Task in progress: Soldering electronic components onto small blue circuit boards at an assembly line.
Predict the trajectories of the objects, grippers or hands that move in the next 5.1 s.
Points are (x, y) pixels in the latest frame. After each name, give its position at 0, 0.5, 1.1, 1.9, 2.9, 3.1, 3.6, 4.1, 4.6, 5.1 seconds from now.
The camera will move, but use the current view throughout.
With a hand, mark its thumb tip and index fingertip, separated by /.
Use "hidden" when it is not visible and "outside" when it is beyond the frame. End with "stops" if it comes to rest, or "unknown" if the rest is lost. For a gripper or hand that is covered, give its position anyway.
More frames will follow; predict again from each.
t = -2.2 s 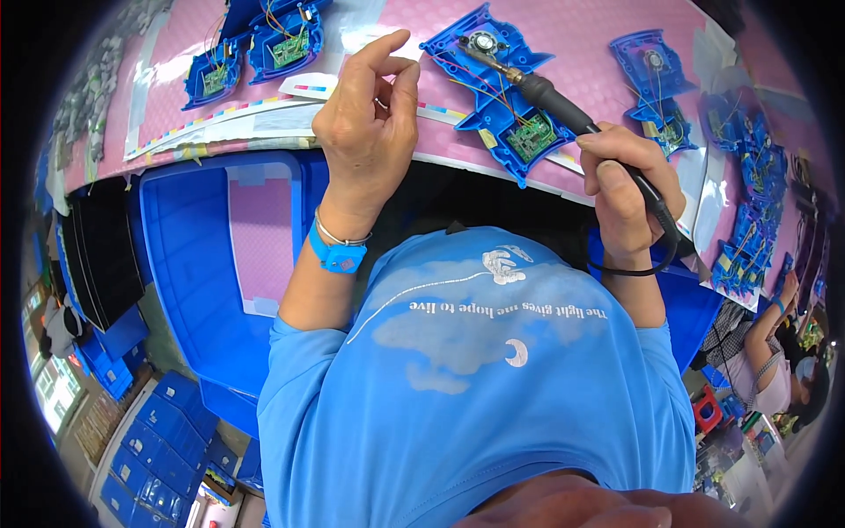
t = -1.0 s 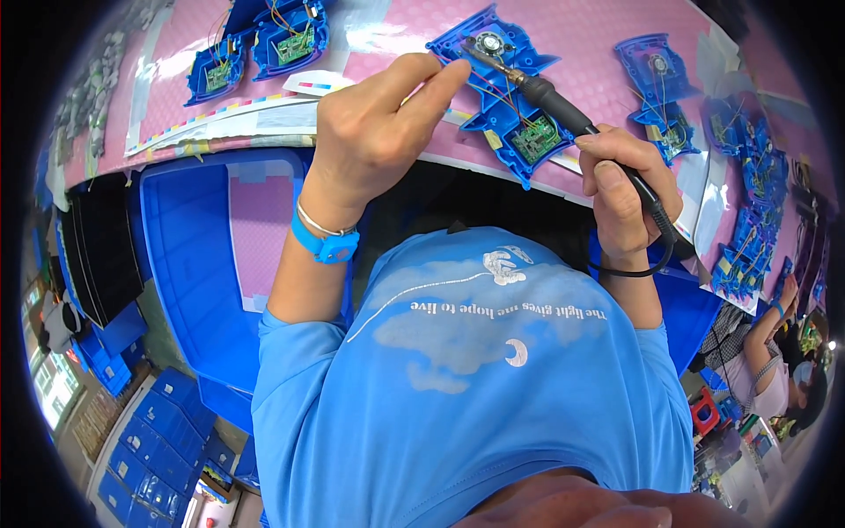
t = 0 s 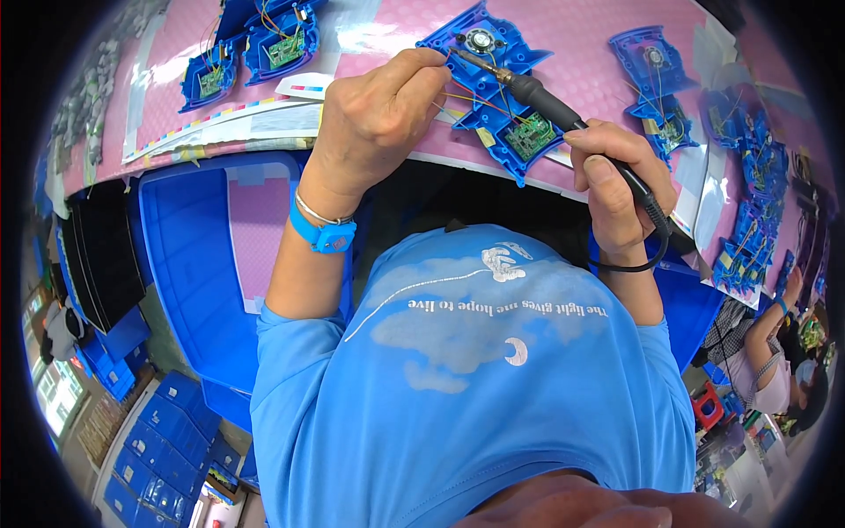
black soldering iron: (547, 103) (551, 101) (570, 108) (565, 106) (593, 110) (594, 111) (607, 109) (675, 142) (723, 165) (683, 113)
thin solder wire: (441, 110) (439, 106) (449, 110) (463, 117) (462, 109) (463, 107) (437, 134) (498, 111) (549, 96) (589, 88)
blue casing with circuit board: (492, 94) (492, 94) (492, 94) (492, 94) (492, 94) (492, 94) (492, 94) (438, 31) (227, 23) (242, 26)
left hand: (438, 84)/(441, 74) (438, 83)/(441, 75) (439, 102)/(460, 85) (461, 87)/(470, 70) (462, 82)/(467, 71) (464, 83)/(470, 70) (458, 131)/(465, 103) (378, 40)/(416, 26) (187, 46)/(209, 24) (595, 68)/(617, 71)
right hand: (590, 166)/(575, 138) (598, 171)/(582, 143) (613, 181)/(599, 149) (611, 174)/(596, 147) (637, 185)/(622, 150) (638, 184)/(625, 151) (651, 187)/(637, 147) (696, 223)/(694, 184) (707, 194)/(714, 171) (633, 156)/(674, 126)

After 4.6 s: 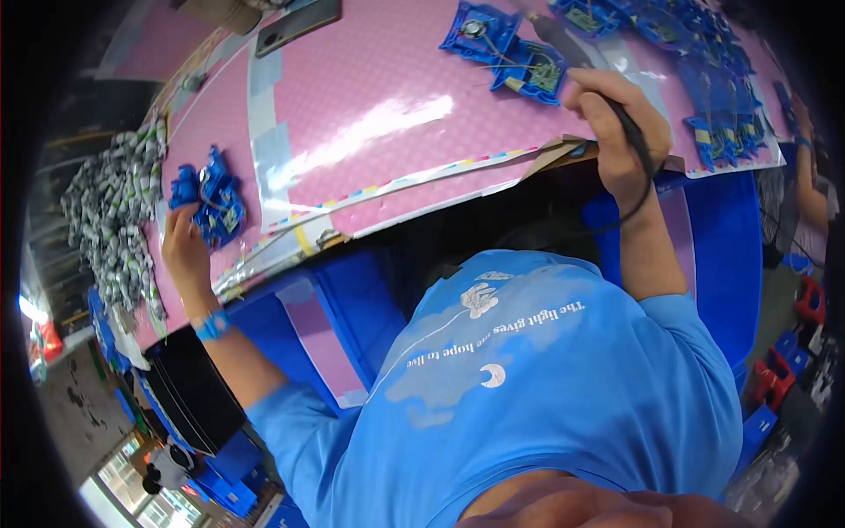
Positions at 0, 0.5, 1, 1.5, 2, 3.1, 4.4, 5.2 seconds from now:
black soldering iron: (578, 59) (537, 51) (447, 113) (438, 141) (431, 158) (422, 153) (414, 153) (429, 132)
thin solder wire: (433, 130) (464, 97) (384, 159) (336, 163) (345, 164) (336, 167) (338, 167) (332, 184)
blue casing with circuit board: (504, 53) (503, 63) (409, 144) (395, 159) stops
left hand: (197, 218)/(204, 200) (456, 78)/(473, 66) (378, 160)/(382, 145) (335, 175)/(319, 154) (346, 172)/(310, 157) (342, 175)/(301, 162) (345, 171)/(303, 159) (349, 173)/(349, 159)
right hand: (590, 99)/(577, 74) (533, 121)/(532, 69) (456, 203)/(444, 146) (481, 192)/(461, 164) (477, 194)/(460, 174) (478, 174)/(455, 161) (463, 169)/(442, 151) (492, 155)/(462, 138)

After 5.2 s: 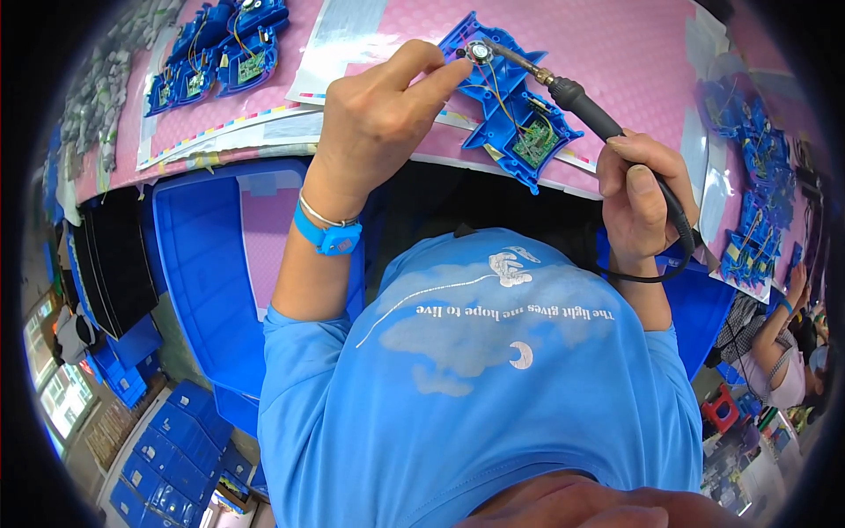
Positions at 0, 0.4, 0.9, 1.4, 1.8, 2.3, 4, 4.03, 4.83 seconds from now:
black soldering iron: (586, 111) (588, 110) (576, 114) (542, 111) (551, 112) (545, 113) (567, 117) (567, 117) (578, 119)
thin solder wire: (419, 85) (412, 93) (426, 112) (438, 128) (436, 128) (436, 128) hidden hidden hidden
left hand: (437, 83)/(457, 69) (421, 73)/(438, 57) (438, 92)/(459, 79) (436, 102)/(445, 88) (437, 98)/(446, 86) (439, 98)/(445, 86) (468, 100)/(475, 83) stops
right hand: (636, 179)/(615, 141) (636, 178)/(614, 140) (631, 179)/(610, 143) (589, 160)/(568, 137) (602, 167)/(578, 140) (593, 166)/(570, 139) (616, 173)/(593, 143) (616, 172)/(593, 142) (626, 182)/(606, 148)

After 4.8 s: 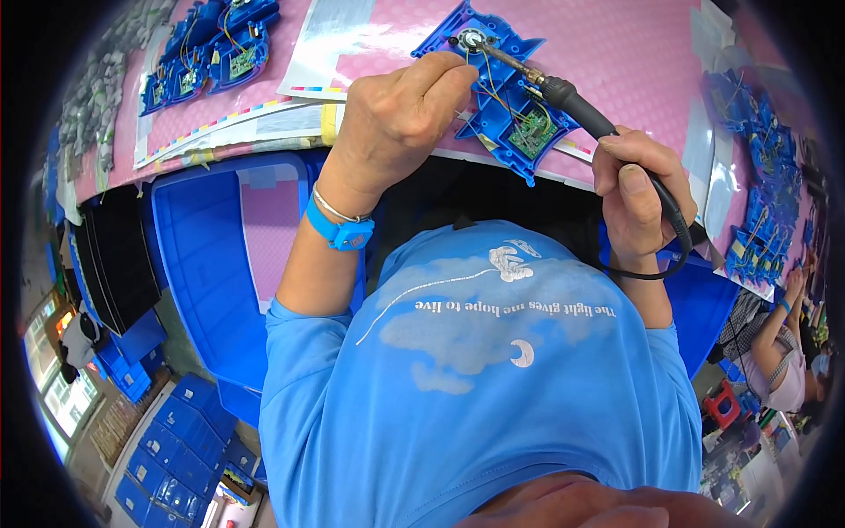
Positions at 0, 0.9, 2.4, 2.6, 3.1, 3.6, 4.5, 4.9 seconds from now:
black soldering iron: (578, 110) (611, 104) (658, 175) (724, 220) (717, 157) (497, 12) (400, 2) (383, 5)
blue casing with circuit board: hidden hidden (760, 290) (760, 290) (744, 226) (616, 73) (520, 15) (520, 15)
blue casing with circuit board: hidden hidden (758, 278) (758, 278) (720, 234) (649, 107) (602, 38) (602, 38)
blue casing with circuit board: hidden hidden (775, 291) (767, 278) (742, 275) (692, 156) (675, 90) (675, 90)
bunch of blue casings: hidden hidden (819, 236) (819, 236) (819, 236) (819, 236) (713, 80) (696, 54)
left hand: (462, 86)/(469, 72) (458, 133)/(480, 108) (601, 273)/(609, 261) (676, 286)/(688, 269) (692, 221)/(698, 195) (511, 77)/(513, 51) (428, 51)/(425, 31) (416, 51)/(412, 31)
right hand: (629, 176)/(608, 140) (656, 171)/(638, 133) (802, 283)/(815, 296) (789, 283)/(795, 286) (766, 290)/(776, 292) (684, 160)/(699, 147) (747, 104)/(763, 100) (725, 55)/(735, 42)

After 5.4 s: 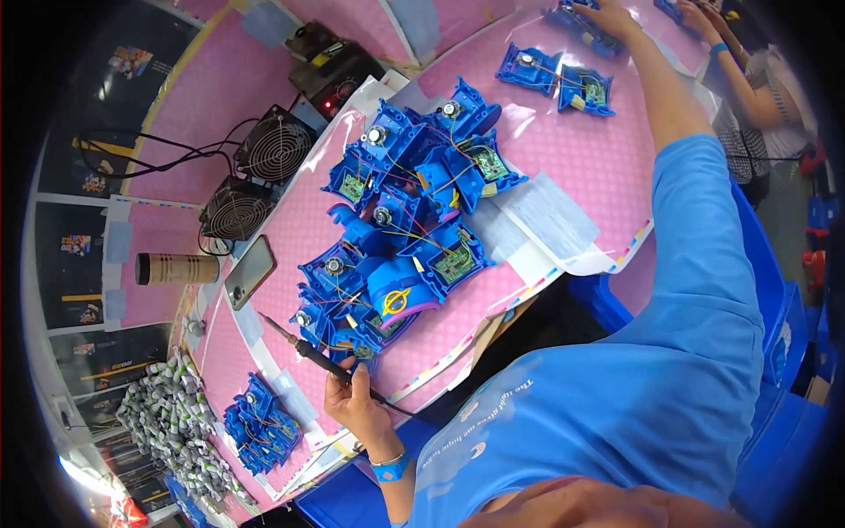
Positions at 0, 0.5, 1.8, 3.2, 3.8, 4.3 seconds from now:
black soldering iron: (318, 358) (315, 386) (343, 313) (361, 379) (372, 398) (374, 395)
blue casing with circuit board: (330, 337) (330, 337) (329, 344) (357, 388) stops
blue casing with circuit board: (585, 26) (541, 51) (428, 189) hidden hidden hidden
left hand: (358, 368)/(350, 360) (353, 389)/(344, 382) (334, 372)/(324, 358) (356, 435)/(339, 419) (340, 408)/(316, 405) (342, 409)/(320, 408)
right hand: (578, 8)/outside (546, 57)/(548, 42) (380, 342)/(353, 346) (406, 409)/(382, 408) (408, 412)/(390, 403) (408, 409)/(392, 398)

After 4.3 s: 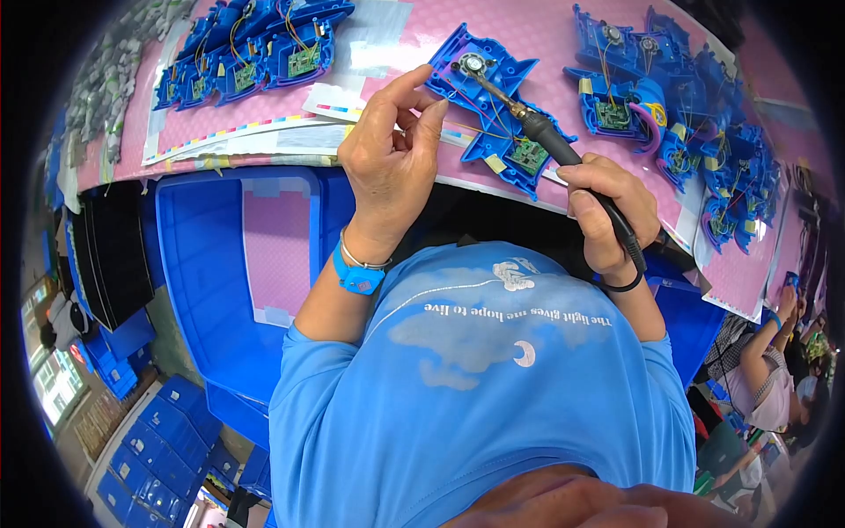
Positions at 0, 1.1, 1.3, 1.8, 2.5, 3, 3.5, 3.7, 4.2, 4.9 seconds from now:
black soldering iron: (552, 141) (538, 129) (535, 127) (538, 125) (571, 127) (535, 125) (540, 125) (545, 124) (548, 127) (576, 128)
thin solder wire: (448, 98) (432, 99) (431, 98) (435, 92) (433, 144) (427, 154) (428, 151) (428, 149) (431, 148) (451, 153)
left hand: (442, 104)/(430, 74) (428, 109)/(408, 71) (427, 105)/(407, 72) (430, 97)/(415, 67) (436, 100)/(452, 88) (439, 110)/(443, 96) (437, 107)/(445, 94) (434, 107)/(445, 93) (430, 107)/(443, 93) (449, 132)/(464, 117)
right hand: (577, 195)/(568, 167) (573, 179)/(562, 149) (573, 177)/(560, 147) (573, 171)/(563, 142) (600, 190)/(592, 161) (568, 174)/(560, 151) (572, 176)/(563, 151) (579, 179)/(568, 152) (580, 183)/(570, 156) (610, 180)/(601, 151)

